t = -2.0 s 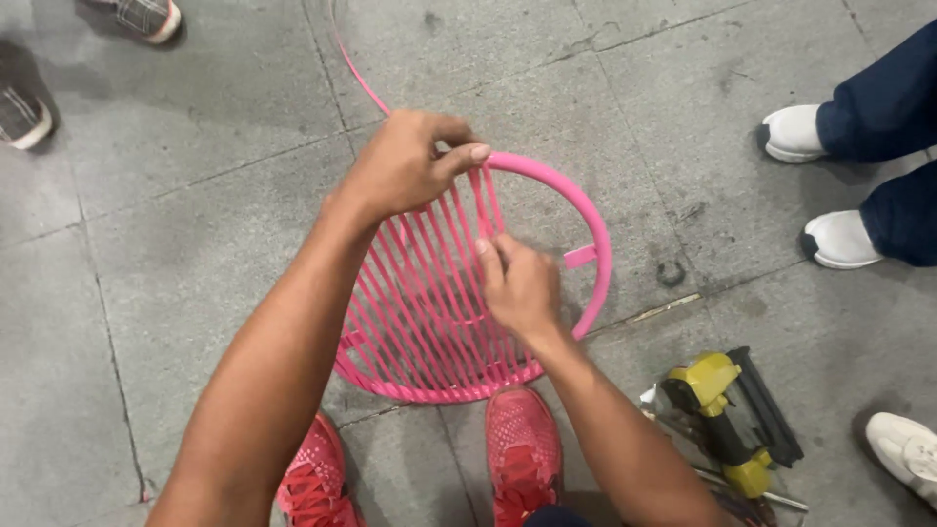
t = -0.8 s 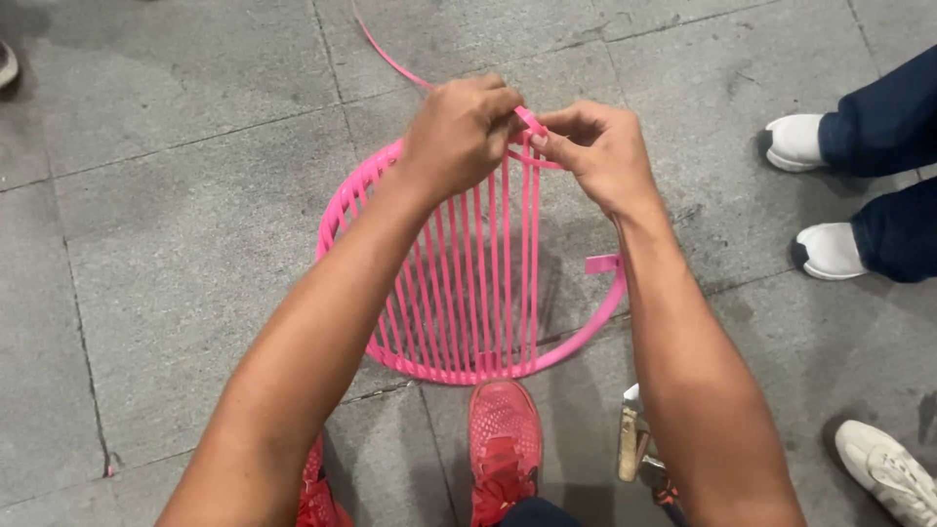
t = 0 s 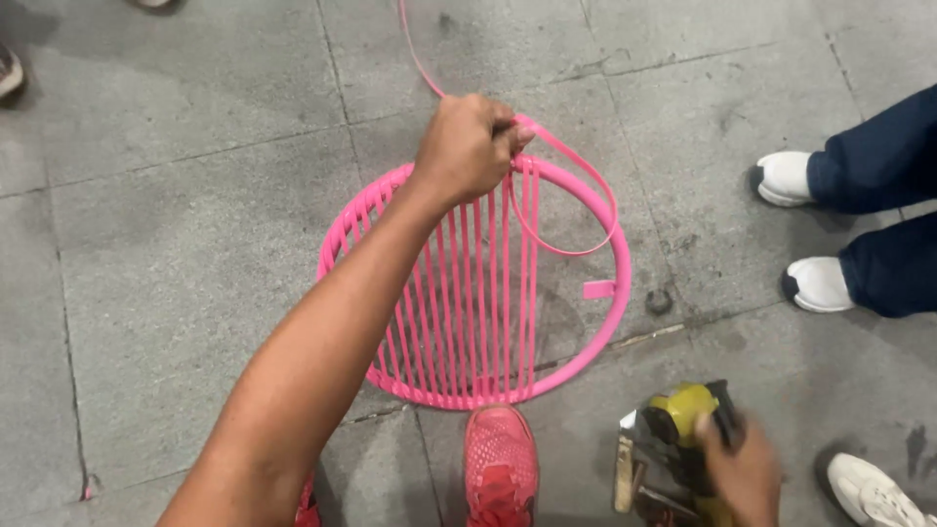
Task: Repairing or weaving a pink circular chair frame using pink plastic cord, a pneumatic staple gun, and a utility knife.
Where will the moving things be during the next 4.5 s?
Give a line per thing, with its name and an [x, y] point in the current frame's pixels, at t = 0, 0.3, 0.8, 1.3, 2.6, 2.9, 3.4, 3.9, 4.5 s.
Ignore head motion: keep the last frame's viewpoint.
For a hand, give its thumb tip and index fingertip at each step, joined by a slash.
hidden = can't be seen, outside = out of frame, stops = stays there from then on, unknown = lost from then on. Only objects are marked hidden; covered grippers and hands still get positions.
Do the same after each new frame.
pink circular chair frame: [474, 283] [475, 285] [468, 286] [458, 288] [463, 267] stops
pink plastic cord: [527, 126] [532, 132] [535, 129] [475, 106] [531, 122] [517, 113] [510, 128] [483, 138] [486, 121]
yellow pneumatic staple gun: [700, 436] [699, 435] [631, 345] [544, 288] [705, 369] [730, 399] [720, 398] stops
utility knife: [624, 463] [624, 463] [624, 463] [624, 463] [624, 463] [624, 463] [600, 401] [515, 168] [507, 160]
left hand: [529, 129]/[516, 134] [526, 132]/[513, 141] [538, 131]/[521, 135] [546, 142]/[533, 146] [523, 128]/[507, 133] [513, 122]/[503, 133] [504, 133]/[502, 120] [495, 142]/[501, 133] [492, 135]/[495, 131]
right hand: [707, 413]/[733, 409] [674, 463]/[719, 413] [582, 372]/[590, 352] [513, 320]/[527, 290] [675, 395]/[722, 363] [692, 417]/[721, 409] [607, 378]/[616, 366] [527, 193]/[511, 187] [521, 185]/[514, 193]

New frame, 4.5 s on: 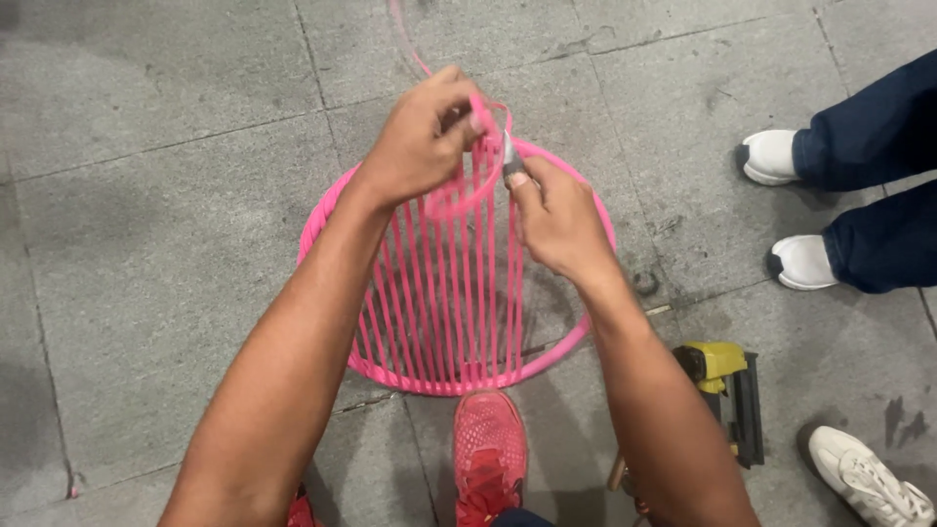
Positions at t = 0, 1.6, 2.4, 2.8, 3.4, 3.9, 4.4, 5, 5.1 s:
pink circular chair frame: [457, 266] [464, 250] [475, 268] [475, 268] [475, 268] [475, 268] [472, 248] [476, 248] [481, 243]
pink plastic cord: [477, 108] hidden [493, 258] [467, 248] [575, 234] [587, 257] [605, 283] [610, 271] [620, 254]
utility knife: [512, 167] [663, 441] stops
right hand: [515, 177]/[507, 185] [577, 238]/[596, 237] [569, 418]/[551, 432] [580, 483]/[575, 485] [583, 361]/[582, 368] [568, 375]/[562, 357] [548, 410]/[543, 395] [528, 369]/[521, 359] [536, 366]/[531, 347]

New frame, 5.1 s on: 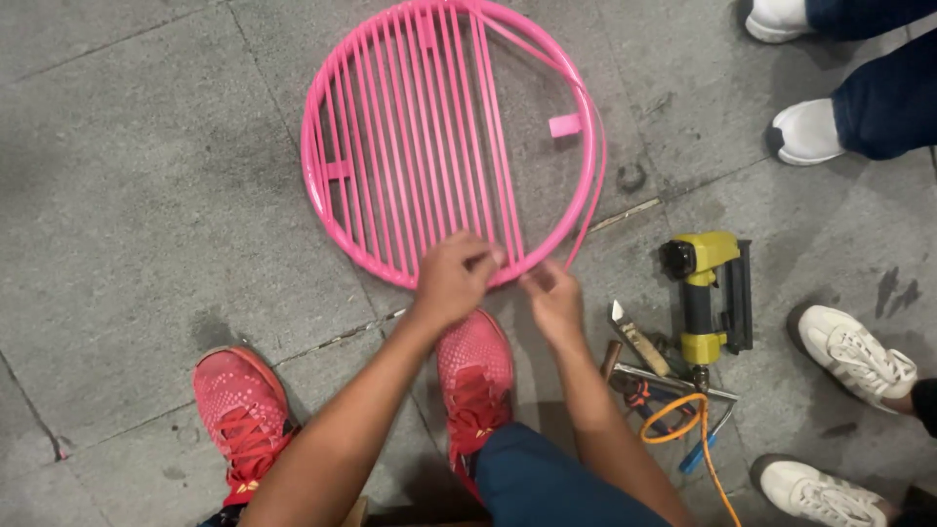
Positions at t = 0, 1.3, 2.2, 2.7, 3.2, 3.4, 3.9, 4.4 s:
pink circular chair frame: [449, 145] [453, 159] [447, 164] [445, 171] [443, 174] [442, 175] [446, 174] [449, 174]
pink plastic cord: [603, 154] [638, 155] [637, 143] [614, 141] [627, 146] stops
yellow pneumatic staple gun: [707, 293] [707, 293] [708, 282] [719, 281] [540, 313] [530, 307] stops
left hand: [497, 256]/[499, 248] [506, 268]/[511, 257] [507, 271]/[515, 257] [509, 266]/[518, 262] [509, 269]/[518, 261] [506, 268]/[517, 258] [508, 272]/[514, 258] [512, 276]/[516, 259]
right hand: [517, 280]/[511, 261] [520, 293]/[532, 264] [672, 304]/[724, 278] [698, 281]/[774, 227] [567, 302]/[574, 263] [550, 293]/[563, 240] [539, 284]/[548, 228] [537, 288]/[553, 229]

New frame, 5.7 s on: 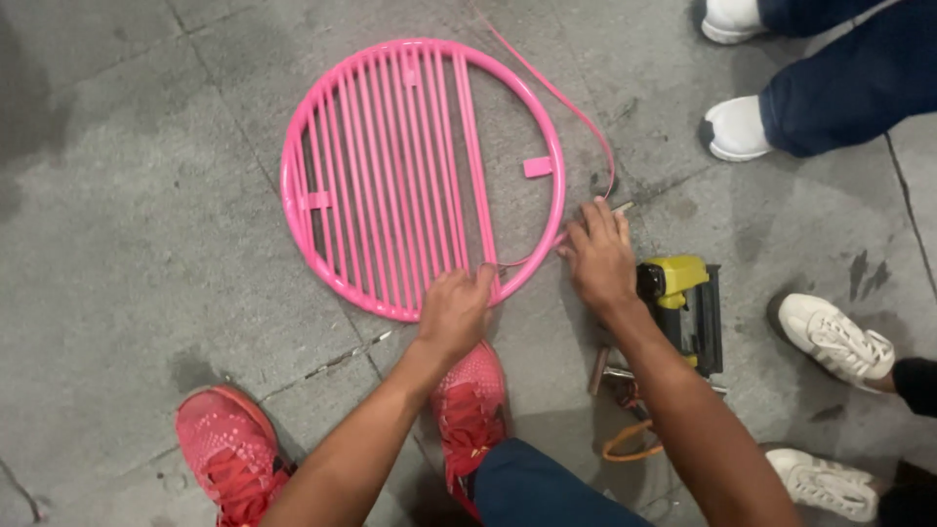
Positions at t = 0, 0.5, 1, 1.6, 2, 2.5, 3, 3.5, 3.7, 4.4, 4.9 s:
pink circular chair frame: [423, 180] [450, 176] [431, 189] [432, 165] [436, 186] [437, 194] [434, 196] [427, 196] [410, 209] [408, 230] [425, 245]
pink plastic cord: [597, 132] [554, 102] [589, 258] [527, 163] [429, 170] [377, 160] [392, 184] [387, 182] [371, 187] [417, 145] [417, 1]
left hand: [481, 306]/[488, 276] [504, 309]/[496, 269] [506, 326]/[502, 287] [511, 283]/[494, 287] [478, 279]/[471, 267] [474, 298]/[463, 261] [468, 303]/[458, 271] [466, 301]/[451, 266] [459, 309]/[450, 282] [443, 196]/[437, 206] [464, 86]/[463, 69]
right hand: [562, 254]/[571, 225] [511, 296]/[504, 269] [564, 343]/[566, 336] [512, 305]/[537, 250] [488, 323]/[498, 292] [476, 337]/[493, 311] [473, 341]/[499, 317] [470, 341]/[494, 318] [466, 346]/[485, 323] [474, 354]/[488, 336] [481, 364]/[491, 356]

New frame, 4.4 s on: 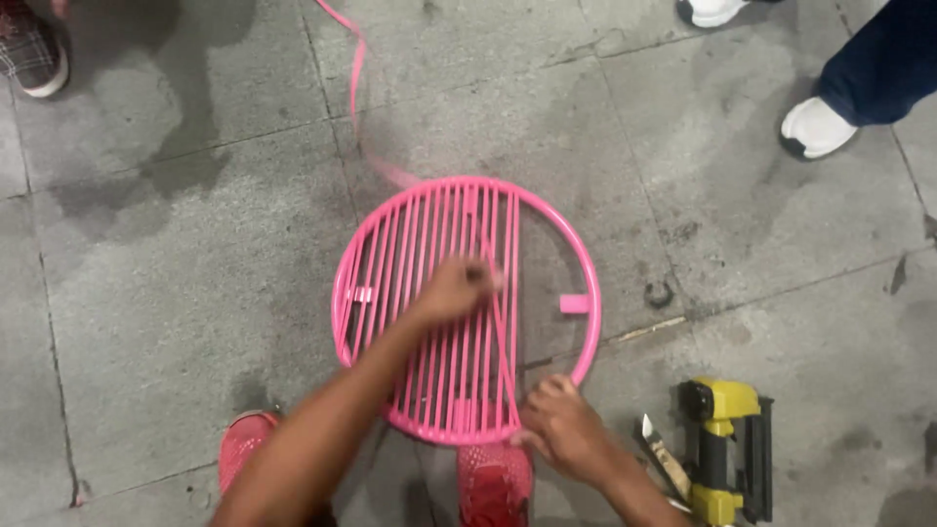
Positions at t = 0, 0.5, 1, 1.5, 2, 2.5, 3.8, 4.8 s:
pink circular chair frame: [466, 310] [480, 325] [469, 278] [479, 268] [478, 275] [468, 278] [466, 265] [462, 276]
pink plastic cord: [485, 234] [502, 117] [531, 54] [536, 64] [539, 64] [536, 63] [436, 86] [378, 109]
left hand: [503, 283]/[495, 291] [534, 188]/[535, 173] [544, 133]/[534, 123] [544, 120]/[532, 121] [541, 118]/[531, 117] [537, 118]/[525, 113] [548, 124]/[536, 103] [530, 144]/[515, 144]
right hand: [513, 445]/[530, 428] [519, 455]/[531, 448] [521, 394]/[532, 384] [538, 258]/[540, 251] [537, 249]/[537, 238] [525, 202]/[525, 193] [546, 160]/[549, 148] [511, 197]/[493, 199]

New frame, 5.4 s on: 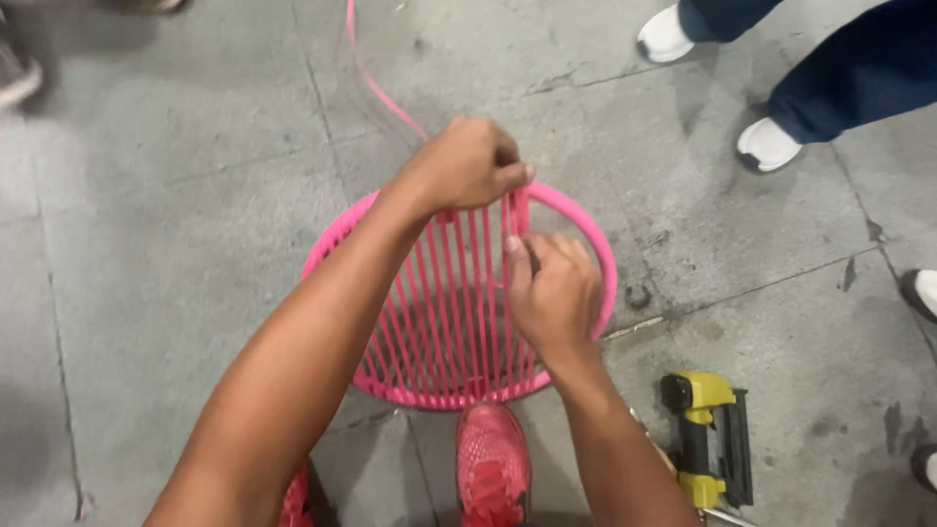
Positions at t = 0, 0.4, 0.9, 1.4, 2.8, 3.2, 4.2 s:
pink circular chair frame: [460, 291] [462, 288] [459, 280] [459, 270] [461, 275] [459, 279] [476, 284]
pink plastic cord: [398, 111] [390, 125] [396, 112] [437, 83] [412, 85] [406, 86] [432, 88]
yellow pneumatic staple gun: [707, 436] [707, 436] [707, 436] [707, 436] [707, 436] [707, 436] [580, 344]
left hand: [527, 177]/[513, 173] [502, 169]/[499, 165] [502, 166]/[496, 162] [499, 155]/[492, 154] [499, 136]/[491, 150] [495, 142]/[487, 157] [499, 152]/[495, 162]
right hand: [512, 240]/[516, 241] [499, 260]/[509, 274] [481, 219]/[491, 242] [534, 147]/[525, 154] [536, 171]/[535, 173] [685, 336]/[697, 329] [531, 377]/[541, 370]

